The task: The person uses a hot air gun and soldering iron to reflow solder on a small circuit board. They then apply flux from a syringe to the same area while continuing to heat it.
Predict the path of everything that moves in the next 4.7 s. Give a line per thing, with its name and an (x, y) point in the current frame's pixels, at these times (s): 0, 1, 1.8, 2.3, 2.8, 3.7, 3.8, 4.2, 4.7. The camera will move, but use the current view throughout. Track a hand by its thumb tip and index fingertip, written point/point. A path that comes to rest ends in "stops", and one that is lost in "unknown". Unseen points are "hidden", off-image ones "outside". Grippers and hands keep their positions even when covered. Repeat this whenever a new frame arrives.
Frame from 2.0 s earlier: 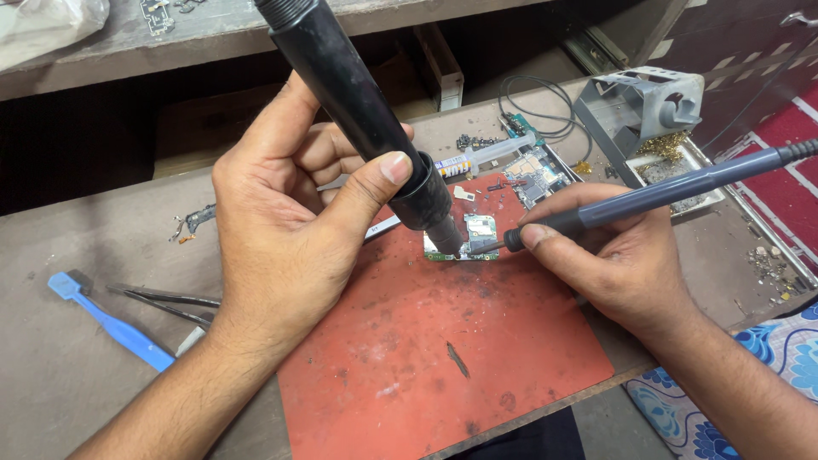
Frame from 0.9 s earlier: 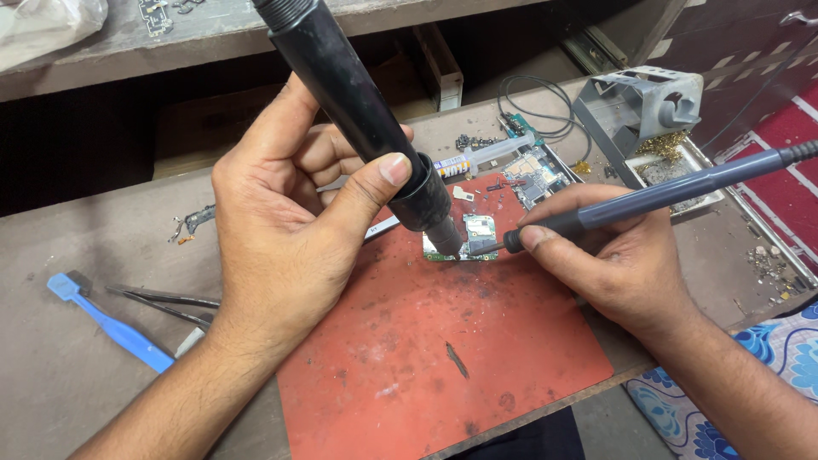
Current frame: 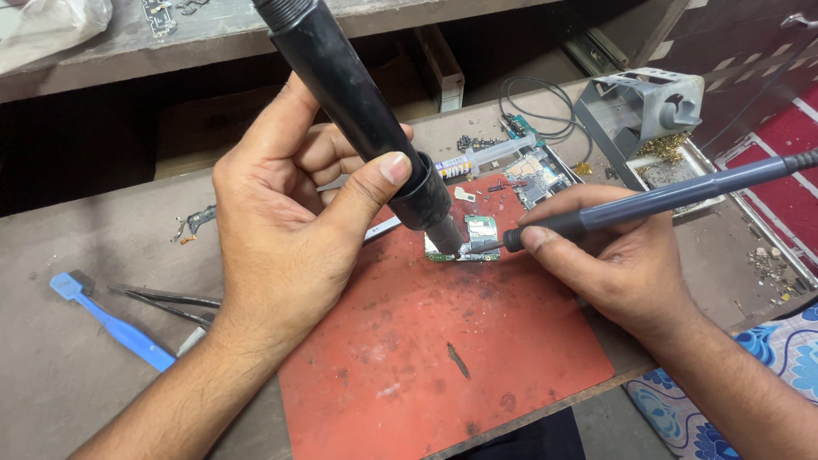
black hot air gun: (359, 118) (359, 120) (360, 119) (354, 114) (343, 104) (348, 108) stops
blue-grey soldering iron: (649, 203) (643, 203) (645, 202) (659, 197) (661, 216) (652, 205) stops
left hand: (402, 161)/(351, 48) (401, 163)/(354, 51) (397, 169)/(345, 60) (402, 155)/(344, 48) (387, 144)/(333, 36) (388, 153)/(336, 42) (388, 155)/(337, 48) (394, 153)/(342, 46) (396, 153)/(342, 44)

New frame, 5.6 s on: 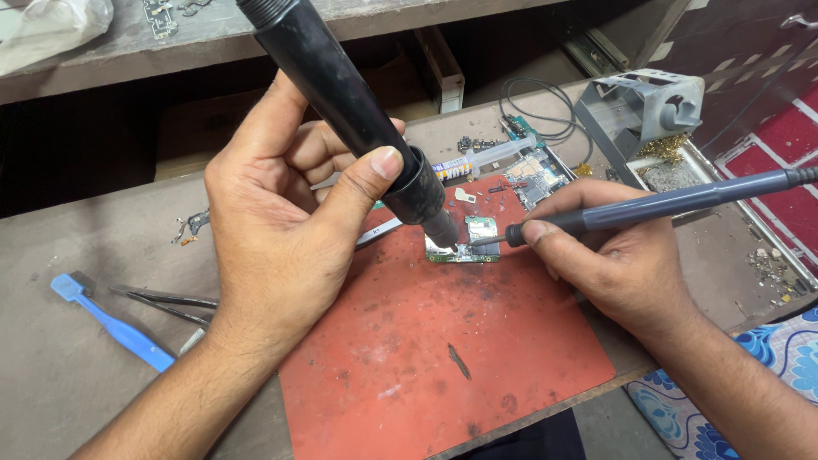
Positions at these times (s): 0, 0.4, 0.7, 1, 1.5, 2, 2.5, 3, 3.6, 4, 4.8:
blue-grey soldering iron: (653, 206) (654, 206) (652, 206) (652, 206) (650, 205) (653, 204) (657, 222) (645, 201) stops
left hand: (397, 151)/(339, 42) (398, 153)/(338, 48) (394, 160)/(340, 50) (390, 161)/(333, 52) (394, 160)/(336, 50) (388, 163)/(335, 58) (399, 154)/(344, 44) (395, 153)/(338, 46) (400, 149)/(340, 38) (393, 158)/(337, 54) (395, 156)/(339, 48)

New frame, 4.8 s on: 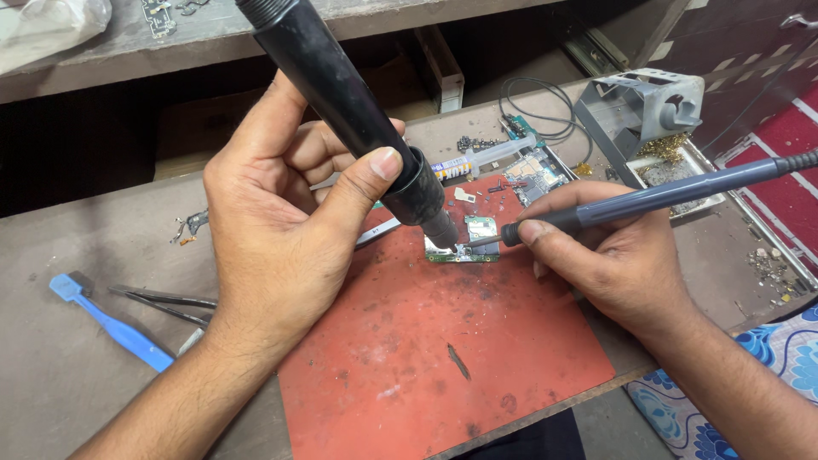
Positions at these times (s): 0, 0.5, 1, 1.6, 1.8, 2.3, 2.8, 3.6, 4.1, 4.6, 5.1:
black hot air gun: (349, 112) (349, 111) (357, 114) (342, 104) (325, 93) stops
blue-grey soldering iron: (645, 201) (644, 200) (647, 198) (653, 198) (657, 202) (634, 160) (618, 176) (614, 178) stops
left hand: (394, 156)/(338, 47) (391, 157)/(337, 50) (399, 153)/(338, 44) (382, 145)/(315, 28) (370, 132)/(296, 12) (365, 133)/(294, 18) (367, 132)/(305, 24) (363, 137)/(299, 28) (371, 131)/(302, 10) (364, 137)/(311, 36) (365, 137)/(307, 31)
right hand: (530, 226)/(527, 227) (529, 227)/(527, 226) (531, 227)/(527, 226) (536, 224)/(533, 221) (539, 219)/(535, 213) (521, 187)/(517, 195) (509, 204)/(508, 205) stops

